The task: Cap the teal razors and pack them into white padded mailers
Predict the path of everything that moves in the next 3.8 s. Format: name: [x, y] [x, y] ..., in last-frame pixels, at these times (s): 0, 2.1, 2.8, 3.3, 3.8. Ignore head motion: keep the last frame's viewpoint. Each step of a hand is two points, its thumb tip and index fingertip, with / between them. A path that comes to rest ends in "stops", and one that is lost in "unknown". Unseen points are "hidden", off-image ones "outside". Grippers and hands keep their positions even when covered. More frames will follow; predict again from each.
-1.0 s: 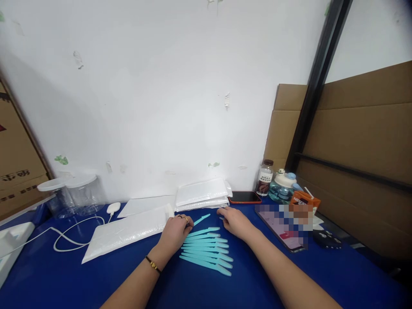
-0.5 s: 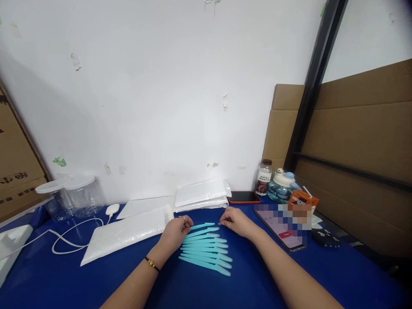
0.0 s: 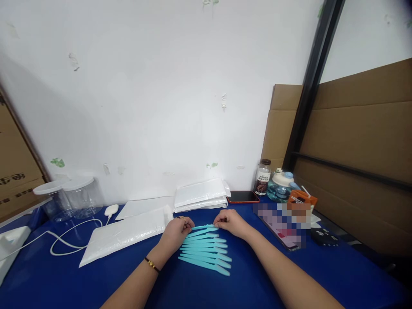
white padded mailer: [126, 235] [126, 235] [129, 234] [184, 214] [181, 222]
bunch of teal razors: [205, 251] [222, 229] [227, 218] [226, 179] [200, 183]
left hand: [188, 228]/[193, 229] [240, 253]/[237, 233] [142, 245]/[146, 210] [189, 223]/[189, 204] [197, 232]/[187, 202]
right hand: [216, 225]/[214, 226] [214, 232]/[208, 226] [219, 211]/[217, 211] [226, 163]/[219, 168] [187, 183]/[186, 181]

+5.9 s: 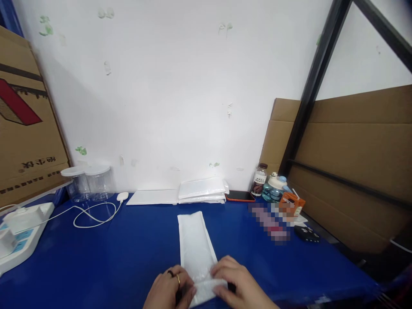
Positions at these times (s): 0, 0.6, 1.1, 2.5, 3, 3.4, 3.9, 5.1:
white padded mailer: [197, 253] [198, 244] [196, 204] [175, 221] [197, 223] [193, 221] [195, 215] [191, 190]
left hand: [193, 285]/[194, 288] [197, 279]/[199, 284] [181, 222]/[181, 205] [169, 224]/[180, 219] [202, 239]/[200, 203] [194, 236]/[198, 204] [189, 226]/[196, 204] [197, 197]/[205, 194]
right hand: [215, 290]/[212, 284] [205, 279]/[208, 281] [224, 194]/[220, 196] [200, 214]/[202, 192] [213, 208]/[211, 198] [214, 210]/[210, 208] [220, 206]/[217, 199] unknown

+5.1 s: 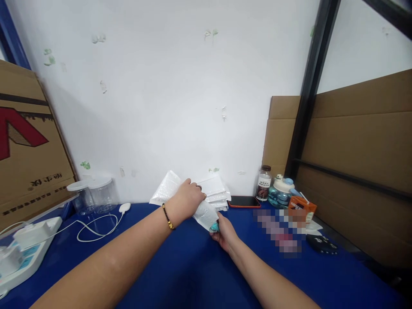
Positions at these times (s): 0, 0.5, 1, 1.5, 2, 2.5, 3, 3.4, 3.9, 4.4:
white padded mailer: [183, 201] [162, 205] [151, 200] [152, 225] [141, 234] [139, 212] [141, 232] stops
bunch of teal razors: hidden [210, 222] [204, 230] [204, 231] [204, 231] [204, 231] [213, 230] [212, 251] [206, 257] [206, 257]
teal razor: hidden hidden hidden hidden hidden hidden hidden hidden [203, 233] [199, 225]
left hand: [192, 207]/[201, 203] [165, 220]/[180, 207] [167, 202]/[174, 202] [146, 238]/[160, 206] [159, 240]/[163, 224] [137, 199]/[138, 190] [214, 236]/[207, 212] [210, 258]/[211, 235] [203, 236]/[203, 233] [197, 227]/[197, 228]

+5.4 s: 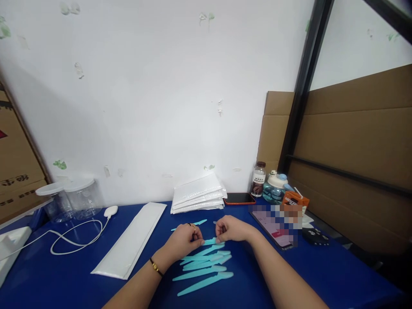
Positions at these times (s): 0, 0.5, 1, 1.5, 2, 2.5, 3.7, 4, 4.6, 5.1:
teal razor: [207, 242] [196, 228] [196, 226] [196, 226] [196, 226] [196, 226] hidden hidden hidden hidden
teal razor: hidden [203, 243] [204, 240] [195, 230] [197, 228] [197, 228] hidden hidden hidden hidden
teal razor: hidden [207, 253] [207, 253] [207, 253] [203, 233] [197, 231] hidden hidden hidden hidden
teal razor: hidden hidden hidden hidden [205, 263] [205, 263] [200, 245] [202, 237] [197, 232] hidden
teal razor: hidden hidden hidden hidden [208, 265] [208, 265] [208, 265] [208, 265] [207, 265] [203, 243]
left hand: [203, 243]/[200, 243] [192, 227]/[190, 231] [200, 241]/[197, 241] [194, 234]/[192, 232] [195, 234]/[195, 238] [202, 251]/[200, 250] [193, 250]/[192, 250] [195, 238]/[195, 240] [197, 242]/[195, 242] [196, 242]/[196, 246]
right hand: [218, 245]/[220, 240] [220, 230]/[222, 228] [216, 244]/[217, 241] [219, 243]/[219, 240] [216, 235]/[217, 233] [223, 254]/[222, 250] [210, 248]/[208, 246] [213, 239]/[212, 241] [229, 264]/[223, 254] [215, 246]/[215, 245]

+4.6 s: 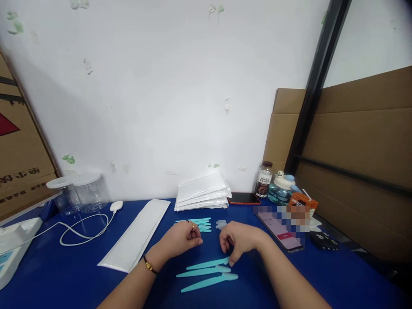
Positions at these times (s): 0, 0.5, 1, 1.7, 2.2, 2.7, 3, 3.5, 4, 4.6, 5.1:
teal razor: [210, 264] [206, 242] [196, 227] hidden hidden hidden hidden hidden hidden hidden hidden
teal razor: [204, 271] [204, 271] [204, 271] [206, 240] [198, 237] stops
teal razor: [210, 282] [210, 282] [210, 282] [210, 282] [210, 282] [209, 247] [204, 236] [198, 220] [198, 221] [203, 251] [201, 257]
clear razor cap: hidden hidden hidden hidden hidden hidden [217, 233] [216, 214] [213, 216] hidden hidden
left hand: [201, 241]/[198, 240] [200, 240]/[200, 244] [192, 232]/[192, 229] [199, 240]/[199, 242] [200, 245]/[197, 238] [200, 247]/[201, 251] [198, 237]/[197, 242] [197, 225]/[194, 229] [195, 220]/[190, 230] [200, 244]/[198, 250] [192, 237]/[192, 237]
right hand: [232, 264]/[227, 254] [219, 245]/[218, 244] [227, 229]/[225, 230] [217, 244]/[216, 244] [227, 224]/[224, 227] [219, 240]/[219, 241] [216, 235]/[219, 239] [219, 215]/[215, 212] [216, 219]/[213, 214] [218, 226]/[217, 225] [217, 236]/[216, 237]

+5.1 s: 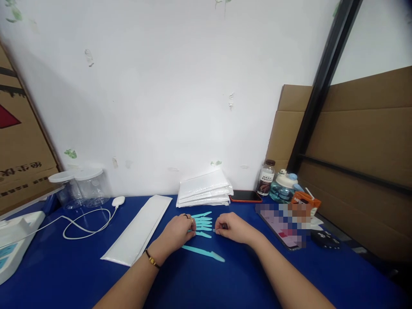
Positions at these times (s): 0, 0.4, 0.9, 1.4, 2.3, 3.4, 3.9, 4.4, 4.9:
teal razor: [200, 229] [203, 233] [201, 243] stops
teal razor: hidden hidden hidden [200, 230] [204, 234] [201, 239] stops
clear razor cap: hidden hidden hidden hidden hidden [223, 221] [218, 220] [217, 222] [215, 218]
left hand: [194, 233]/[194, 233] [195, 234]/[194, 235] [198, 234]/[197, 231] [193, 230]/[193, 232] [197, 235]/[196, 236] [194, 229]/[193, 230] [195, 225]/[194, 226] stops
right hand: [219, 232]/[218, 234] [218, 234]/[215, 236] [221, 221]/[208, 219] [227, 223]/[220, 225] [218, 237]/[218, 236] [229, 225]/[224, 224] [217, 220]/[220, 219] [216, 223]/[217, 221] [219, 220]/[221, 218]

